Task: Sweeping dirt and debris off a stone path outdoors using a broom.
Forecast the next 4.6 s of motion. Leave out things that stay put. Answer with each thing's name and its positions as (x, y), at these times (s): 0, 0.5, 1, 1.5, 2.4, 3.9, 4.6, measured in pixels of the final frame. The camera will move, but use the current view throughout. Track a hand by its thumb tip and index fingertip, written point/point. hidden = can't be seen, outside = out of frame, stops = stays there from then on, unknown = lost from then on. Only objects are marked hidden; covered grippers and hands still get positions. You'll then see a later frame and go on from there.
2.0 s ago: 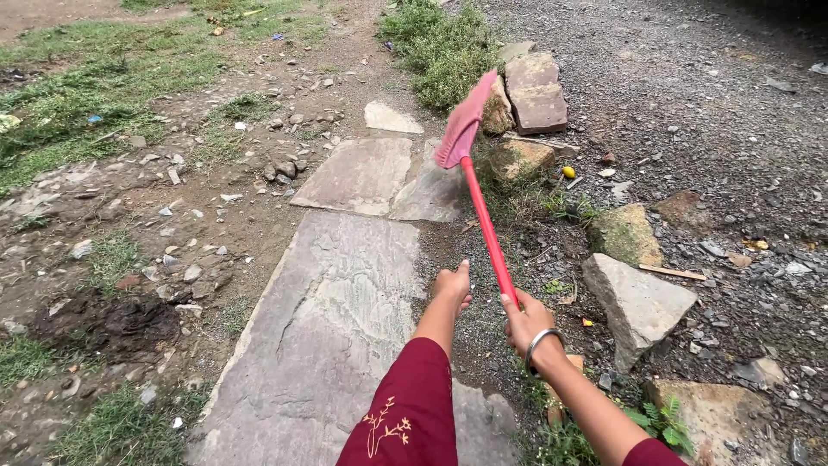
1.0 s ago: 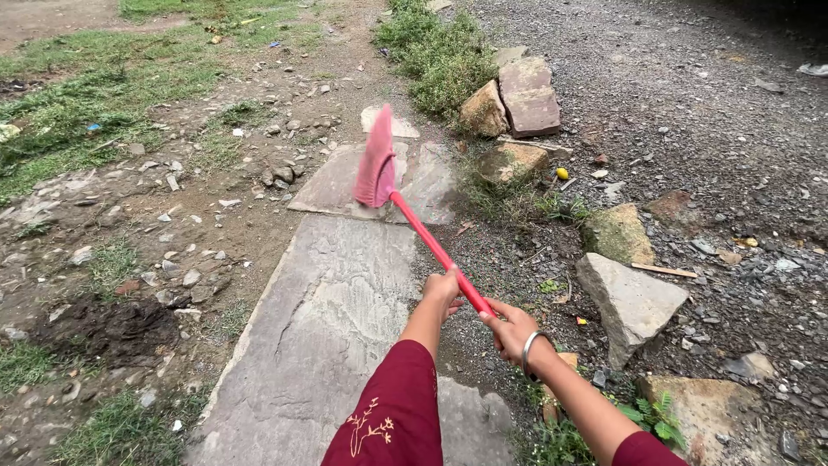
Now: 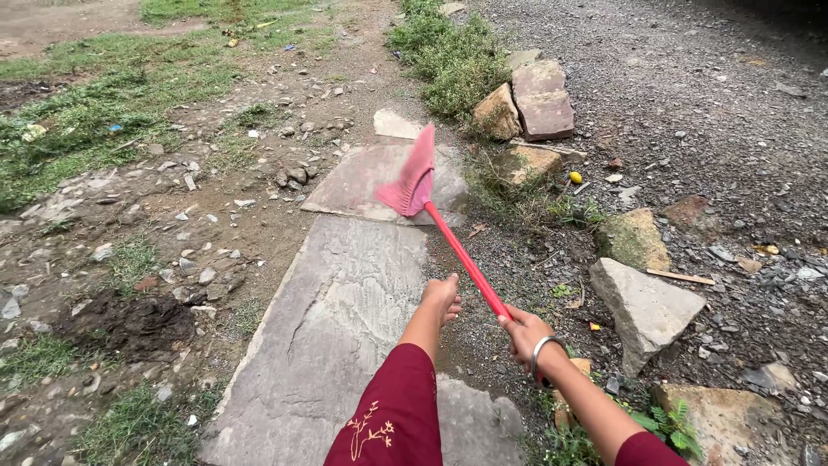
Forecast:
pink broom with red handle: (446, 233) (420, 219) (490, 210) (440, 233) (469, 229) (433, 240) (403, 233)
left hand: (455, 273)/(455, 290) (459, 259)/(468, 281) (453, 266)/(456, 284) (452, 263)/(461, 288) (436, 263)/(444, 286) (471, 279)/(462, 295) (458, 254)/(456, 275)
right hand: (503, 318)/(505, 304) (477, 311)/(476, 291) (510, 294)/(510, 282) (496, 316)/(494, 303) (501, 302)/(494, 298) (512, 323)/(508, 314) (482, 310)/(476, 303)

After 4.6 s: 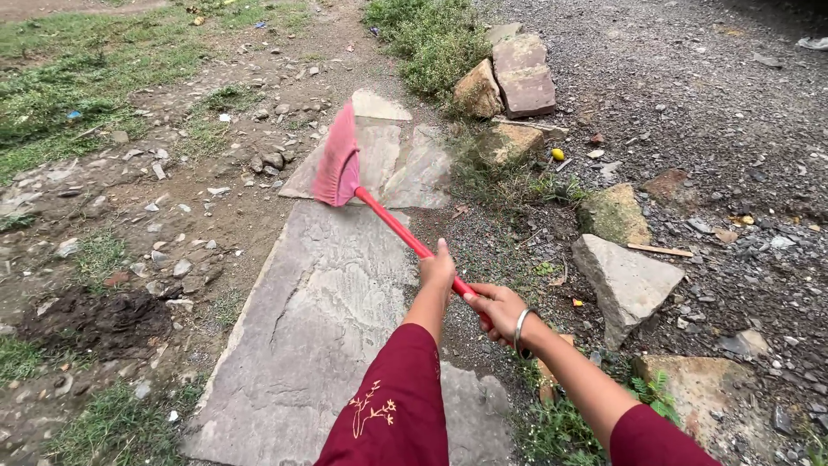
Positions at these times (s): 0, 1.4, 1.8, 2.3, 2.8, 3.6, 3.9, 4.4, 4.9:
pink broom with red handle: (387, 217) (370, 210) (436, 201) (452, 224) (425, 221) (404, 224) (462, 221) (395, 233) (461, 196)
left hand: (444, 237)/(442, 259) (421, 239)/(423, 258) (450, 248)/(447, 264) (442, 247)/(432, 263) (443, 238)/(438, 257) (456, 246)/(436, 254) (459, 256)/(439, 259) (447, 251)/(439, 265) (448, 249)/(440, 267)
right hand: (469, 293)/(463, 286) (457, 281)/(450, 273) (465, 277)/(467, 278) (513, 301)/(507, 297) (500, 296)/(494, 292) (499, 302)/(490, 287) (520, 297)/(513, 288) (493, 311)/(484, 299) (508, 290)/(508, 279)

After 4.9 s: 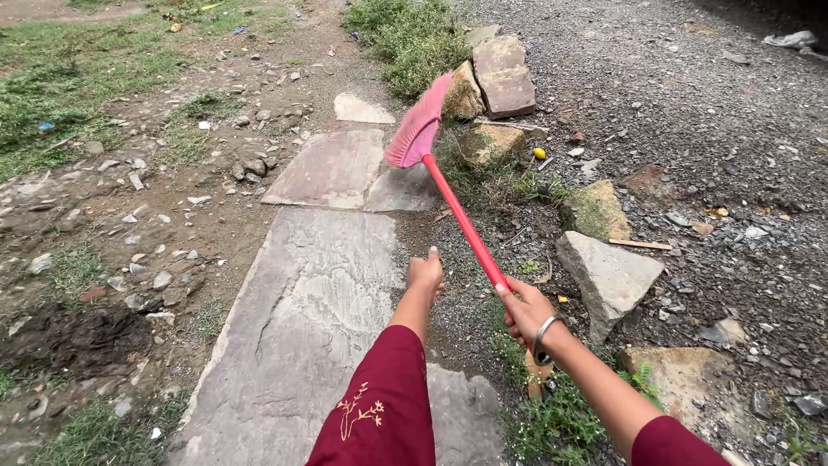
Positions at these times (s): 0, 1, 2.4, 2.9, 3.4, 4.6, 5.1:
pink broom with red handle: (448, 194) (385, 212) (410, 210) (478, 203) (401, 229) (427, 228) (440, 216)
left hand: (436, 249)/(429, 267) (436, 240)/(439, 268) (441, 245)/(441, 268) (455, 256)/(455, 273) (466, 279)/(464, 284) (471, 287)/(473, 288) (474, 283)/(465, 284)
right hand: (497, 288)/(496, 276) (471, 299)/(468, 300) (507, 308)/(508, 329) (514, 291)/(514, 311) (492, 314)/(496, 328) (493, 317)/(493, 342) (498, 297)/(514, 322)

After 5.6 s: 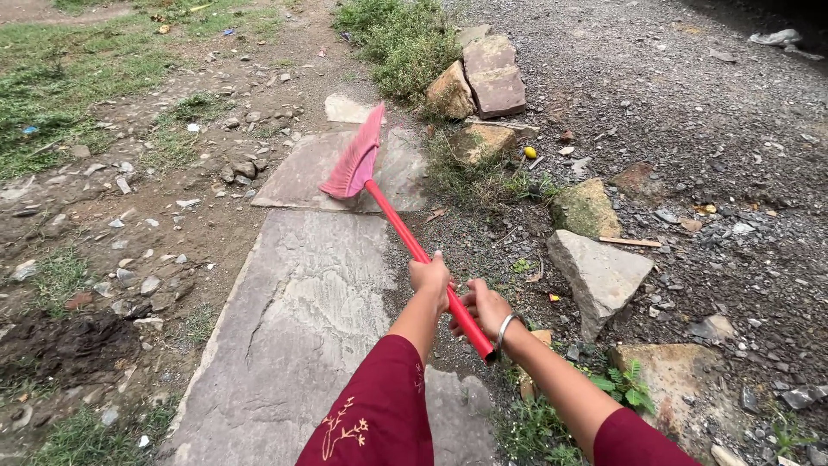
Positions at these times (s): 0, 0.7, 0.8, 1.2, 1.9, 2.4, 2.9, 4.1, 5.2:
pink broom with red handle: (391, 214) (367, 224) (415, 218) (403, 171) (445, 199) (372, 229) (369, 180) (356, 224) (433, 215)
left hand: (442, 249)/(430, 261) (402, 259)/(410, 277) (432, 254)/(438, 273) (439, 223)/(447, 245) (451, 254)/(452, 274) (400, 266)/(406, 282) (412, 236)/(411, 259) (390, 249)/(404, 268) (438, 252)/(440, 273)
right hand: (472, 281)/(457, 308) (486, 323)/(480, 336) (486, 324)/(479, 335) (487, 331)/(484, 339) (477, 313)/(479, 332) (453, 243)/(456, 261) (446, 242)/(454, 262) (458, 255)/(459, 278) (458, 245)/(455, 265)

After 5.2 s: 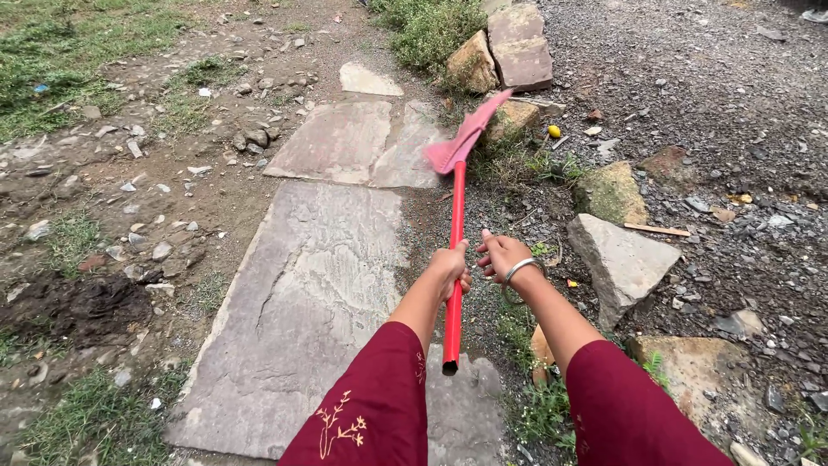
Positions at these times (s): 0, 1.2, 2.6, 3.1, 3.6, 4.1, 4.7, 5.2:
pink broom with red handle: (458, 201) (411, 164) (461, 169) (396, 208) (434, 168) (425, 199) (386, 178) (454, 188)
left hand: (461, 239)/(462, 260) (431, 224)/(434, 247) (468, 223)/(467, 239) (432, 243)/(442, 259) (453, 224)/(450, 240) (449, 233)/(455, 249) (435, 212)/(445, 230) (462, 229)/(460, 246)
right hand: (484, 233)/(479, 253) (477, 240)/(483, 200) (483, 256)/(495, 262) (483, 251)/(497, 258) (487, 252)/(499, 259) (482, 251)/(496, 257) (484, 248)/(496, 252) (486, 257)/(498, 263)

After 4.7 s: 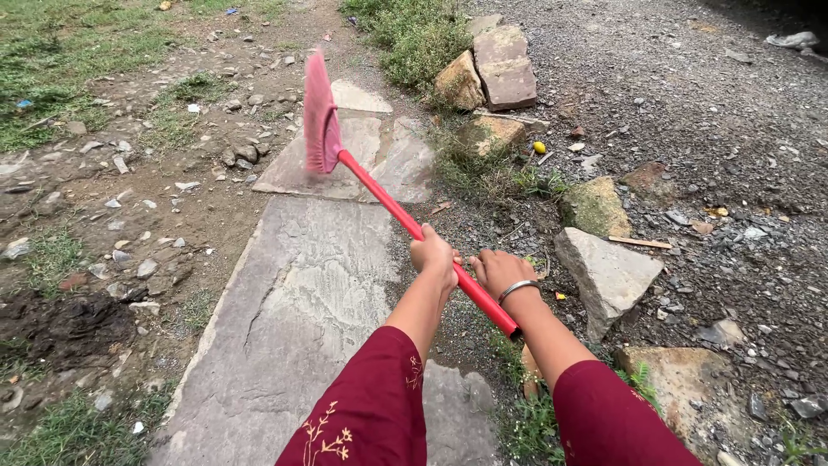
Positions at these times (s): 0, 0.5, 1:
pink broom with red handle: (375, 189) (443, 199) (364, 221)
left hand: (424, 223)/(435, 240) (451, 240)/(449, 256) (409, 247)/(418, 260)

